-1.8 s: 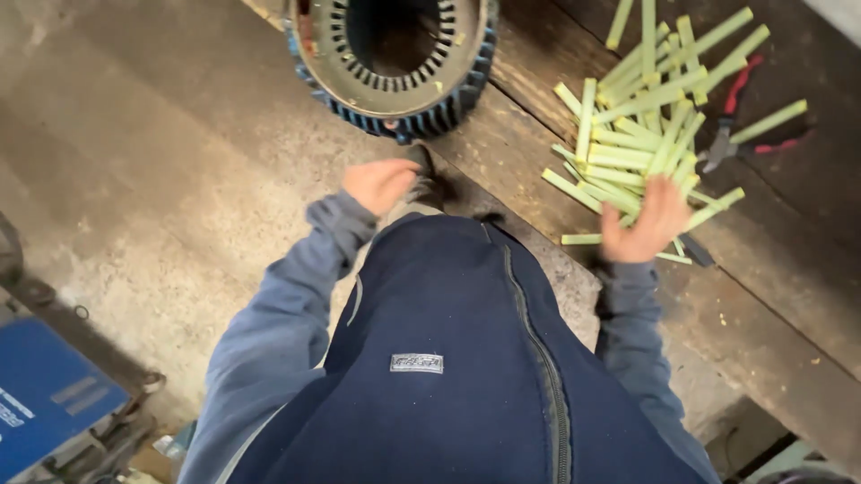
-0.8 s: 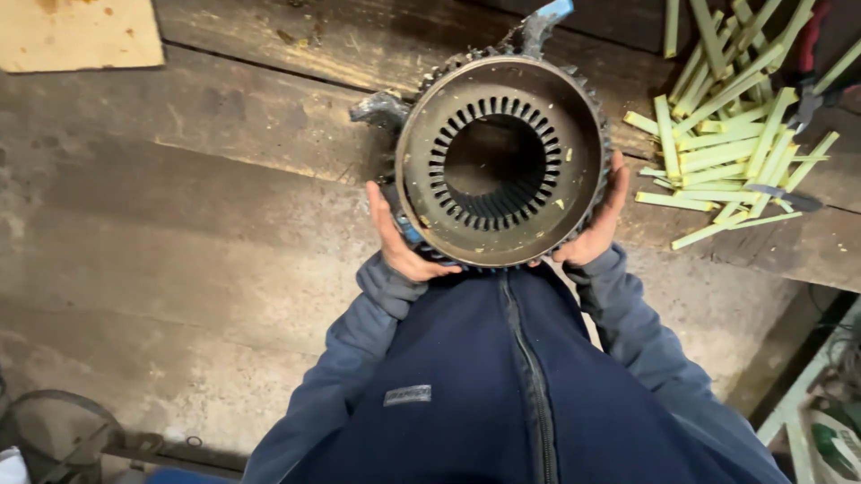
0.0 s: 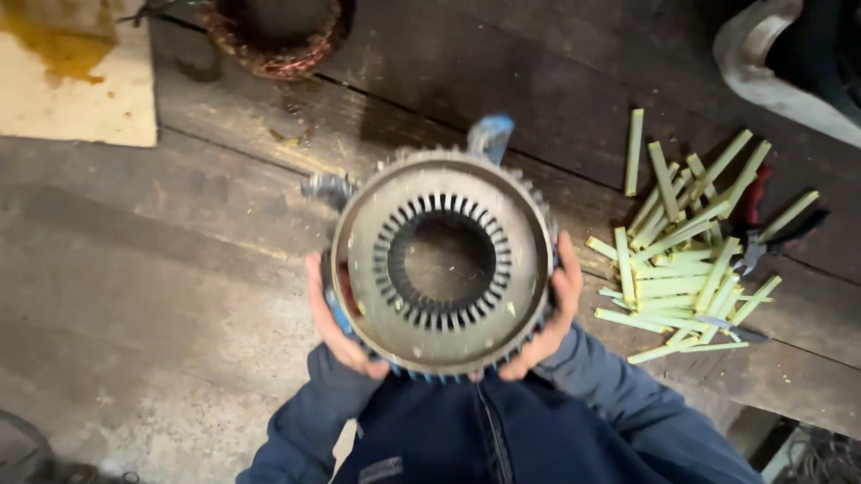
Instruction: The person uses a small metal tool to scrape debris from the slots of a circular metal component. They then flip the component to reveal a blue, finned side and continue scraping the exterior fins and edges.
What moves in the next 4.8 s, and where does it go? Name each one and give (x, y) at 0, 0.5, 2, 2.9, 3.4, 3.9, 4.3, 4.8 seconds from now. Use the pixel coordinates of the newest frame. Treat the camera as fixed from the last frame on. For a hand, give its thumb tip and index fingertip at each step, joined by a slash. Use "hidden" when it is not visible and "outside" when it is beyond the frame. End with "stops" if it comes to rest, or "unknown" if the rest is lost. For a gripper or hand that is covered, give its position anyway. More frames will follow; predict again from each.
blue finned motor stator housing: (441, 263) (424, 221) (418, 178) (434, 224) (406, 209) (438, 230) (437, 228) (406, 231)
left hand: (394, 367)/(306, 268) (334, 286)/(244, 194) (352, 166)/(387, 142) (370, 274)/(399, 241) (276, 70)/(306, 64) unknown
right hand: (505, 375)/(566, 272) (480, 267)/(539, 145) (465, 297)/(446, 224) (586, 275)/(562, 252) (506, 380)/(505, 359) (414, 347)/(492, 351) (404, 340)/(499, 352) (410, 340)/(511, 336)

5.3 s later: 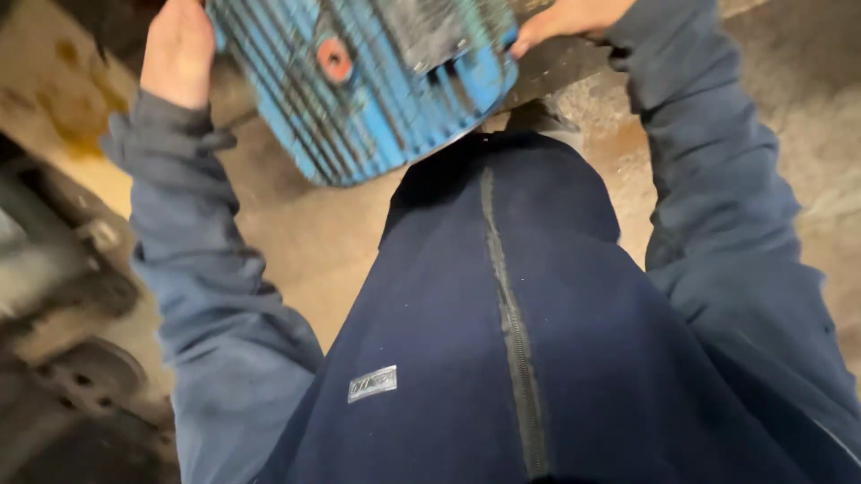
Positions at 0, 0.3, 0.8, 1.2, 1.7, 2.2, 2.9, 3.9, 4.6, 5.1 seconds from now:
blue finned motor stator housing: (363, 67) (355, 50) stops
left hand: (200, 18)/(212, 28) (265, 175)/(295, 182) (457, 304)/(452, 296) (408, 295)/(400, 283) (315, 316)/(315, 310) (342, 273)/(336, 251) (345, 286)/(331, 265) (364, 336)/(398, 291) (484, 242)/(482, 221) (484, 236)/(478, 216)
right hand: (527, 52)/(522, 40) (563, 81)/(566, 65) (601, 213)/(598, 195) (460, 165)/(466, 126) (423, 171)/(417, 127) (387, 155)/(399, 103) (532, 240)/(553, 221) (549, 223)/(561, 204) outside outside

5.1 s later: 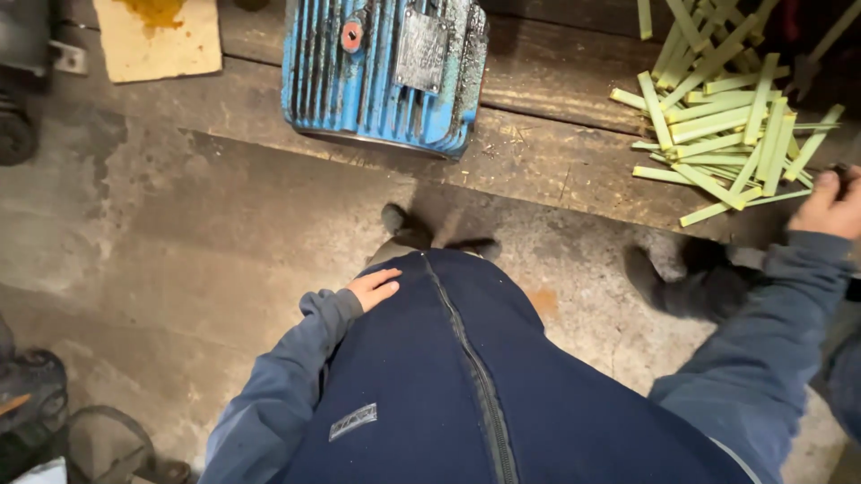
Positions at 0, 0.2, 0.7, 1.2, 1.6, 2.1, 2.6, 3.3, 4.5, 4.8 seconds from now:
blue finned motor stator housing: (383, 67) (383, 67) (383, 67) (382, 79) (371, 58) (377, 67) (342, 76) (312, 98) stops
small metal knife with dark handle: (839, 176) (759, 189) (502, 230) (449, 159) (443, 135) hidden hidden (354, 186) (334, 165) (339, 163)
left hand: (396, 287)/(401, 271) (393, 271)/(398, 256) (289, 159)/(292, 148) outside/(302, 3) outside/(319, 11) (247, 105)/(295, 93) (264, 170)/(291, 141) (312, 200)/(342, 181) (291, 180)/(325, 166) (293, 180)/(322, 165)
right hand: (824, 186)/(830, 174) (706, 189)/(707, 189) (483, 231)/(495, 234) (448, 161)/(487, 118) (427, 150)/(482, 76) unknown

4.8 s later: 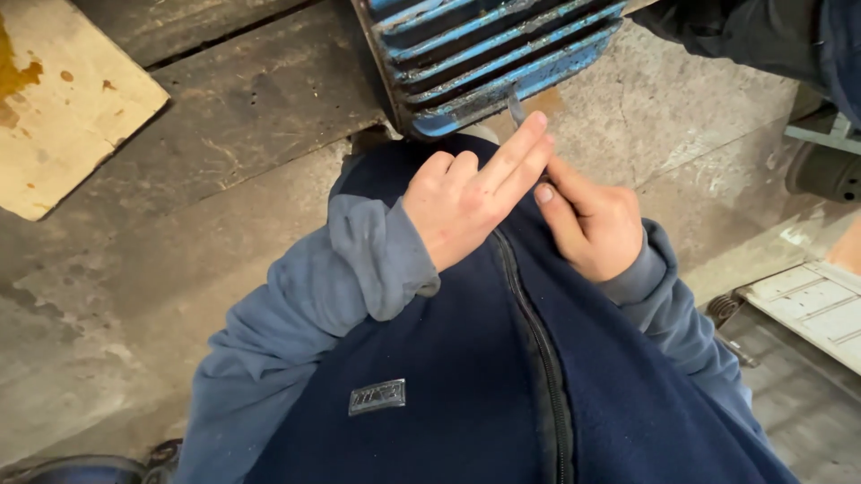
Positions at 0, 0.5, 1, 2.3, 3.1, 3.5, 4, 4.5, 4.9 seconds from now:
small metal knife with dark handle: (518, 113) (488, 132) (501, 118) (539, 160) (453, 137) (494, 133) (487, 124) (451, 164) (503, 111)
left hand: (491, 175)/(539, 133) (467, 191)/(514, 148) (477, 182)/(527, 135) (469, 217)/(506, 189) (467, 190)/(503, 139) (490, 186)/(538, 142) (489, 180)/(537, 125) (466, 211)/(501, 163) (494, 188)/(552, 120)
right hand: (544, 191)/(541, 153) (524, 203)/(518, 161) (533, 194)/(530, 149) (548, 200)/(539, 151) (503, 203)/(491, 157) (530, 211)/(521, 173) (539, 196)/(525, 147) (515, 234)/(497, 192) (554, 184)/(541, 138)

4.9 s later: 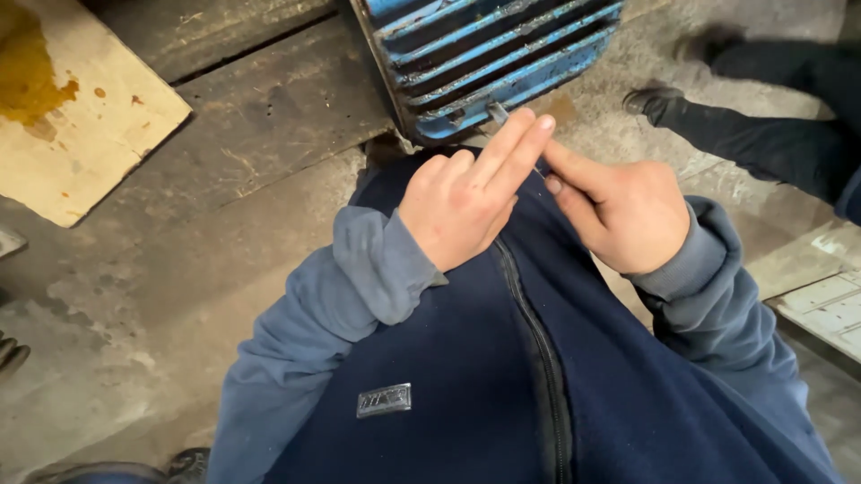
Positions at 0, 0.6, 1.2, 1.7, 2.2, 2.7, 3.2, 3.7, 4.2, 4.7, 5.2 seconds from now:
small metal knife with dark handle: (502, 117) (401, 188) (415, 166) (510, 146) (487, 147) (480, 159) (531, 117) (481, 136) (535, 128) (516, 123) (450, 181)
left hand: (496, 193)/(548, 123) (442, 239)/(448, 178) (421, 261)/(439, 240) (432, 159)/(442, 129) (439, 140)/(461, 120) (257, 164)/(249, 134) (348, 160)/(347, 153) (358, 169)/(356, 162) (343, 176)/(341, 168) (397, 162)/(394, 149) (414, 181)/(415, 148)
right hand: (554, 187)/(540, 143) (485, 233)/(452, 192) (474, 207)/(449, 163) (533, 179)/(521, 137) (522, 164)/(492, 130) (527, 204)/(504, 167) (605, 118)/(572, 92) (557, 138)/(538, 121) (583, 144)/(572, 128) (552, 139)/(554, 121) (483, 195)/(488, 184)

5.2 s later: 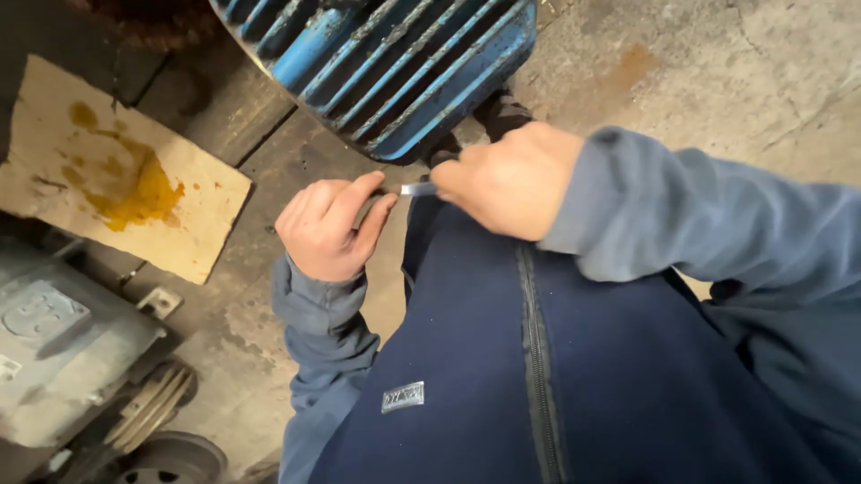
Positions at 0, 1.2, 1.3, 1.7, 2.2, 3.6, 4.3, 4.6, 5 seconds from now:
small metal knife with dark handle: (422, 190) (556, 56) (546, 74) (491, 123) (477, 127) hidden (537, 67) (477, 139) (549, 65)
left hand: (394, 197)/(377, 170) (377, 202)/(374, 185) (380, 201)/(377, 185) (387, 201)/(386, 183) (409, 215)/(409, 192) (438, 248)/(437, 216) (442, 244)/(446, 211) (448, 243)/(454, 212) (439, 245)/(442, 213)
right hand: (456, 195)/(463, 183) (582, 100)/(562, 42) (574, 109)/(555, 50) (528, 159)/(504, 103) (518, 164)/(496, 104) unknown

